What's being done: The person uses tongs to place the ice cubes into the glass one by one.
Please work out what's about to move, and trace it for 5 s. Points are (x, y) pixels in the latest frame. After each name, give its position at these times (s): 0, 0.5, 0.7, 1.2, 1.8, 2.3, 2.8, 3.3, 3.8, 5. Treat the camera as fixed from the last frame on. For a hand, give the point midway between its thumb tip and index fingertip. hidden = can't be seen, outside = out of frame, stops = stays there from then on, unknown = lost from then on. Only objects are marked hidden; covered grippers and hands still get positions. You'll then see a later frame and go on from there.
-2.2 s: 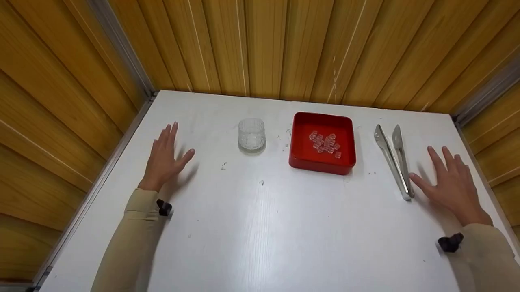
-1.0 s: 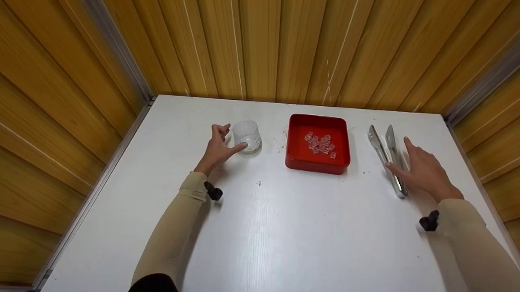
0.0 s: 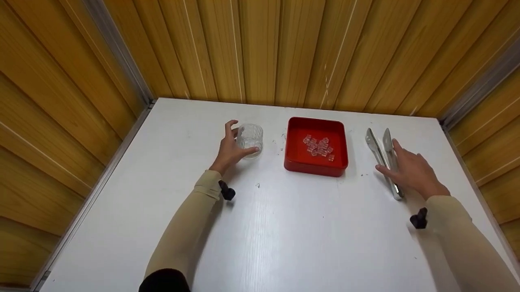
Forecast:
clear textured glass: (250, 140) (251, 140) (251, 140) (251, 142) (257, 156) (261, 164) (267, 169) (273, 175) (284, 182) (301, 189)
metal tongs: (386, 163) (386, 163) (386, 163) (386, 162) (386, 155) (390, 152) (393, 144) (391, 133) (381, 124) (351, 124)
left hand: (253, 137) (254, 135) (254, 135) (256, 141) (263, 155) (268, 163) (274, 169) (281, 175) (293, 183) (310, 191)
right hand: (389, 156) (386, 157) (387, 157) (392, 157) (394, 156) (394, 154) (395, 148) (394, 138) (386, 132) (352, 131)

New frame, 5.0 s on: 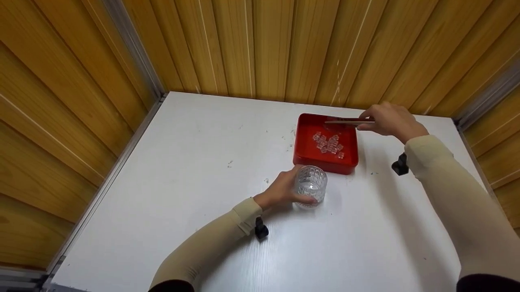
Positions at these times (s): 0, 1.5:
metal tongs: (362, 122) (348, 123)
right hand: (363, 129) (347, 129)

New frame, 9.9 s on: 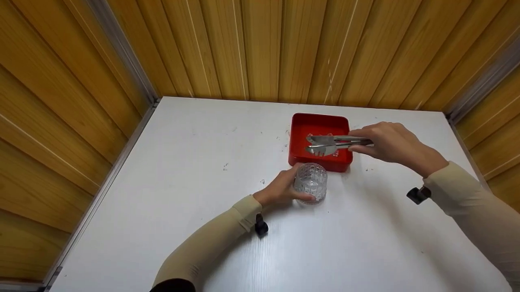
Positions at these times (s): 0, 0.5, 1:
metal tongs: (353, 142) (357, 134) (360, 122)
right hand: (354, 150) (358, 142) (360, 132)

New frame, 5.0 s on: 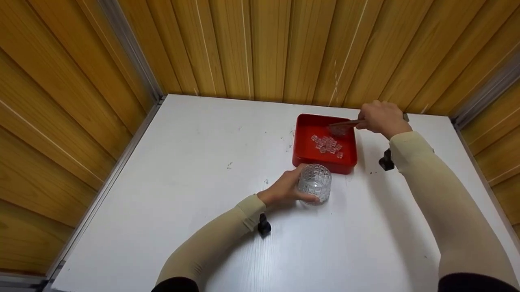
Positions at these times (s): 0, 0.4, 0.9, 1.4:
metal tongs: (360, 122) (364, 121) (369, 119) (372, 124)

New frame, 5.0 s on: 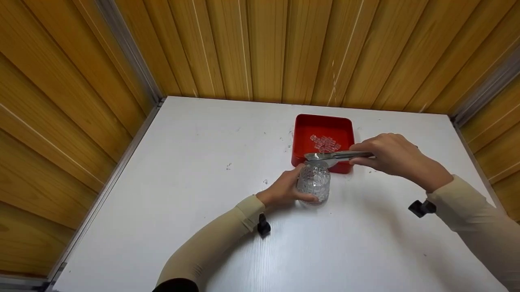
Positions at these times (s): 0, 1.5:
metal tongs: (355, 155) (358, 132)
right hand: (356, 165) (359, 141)

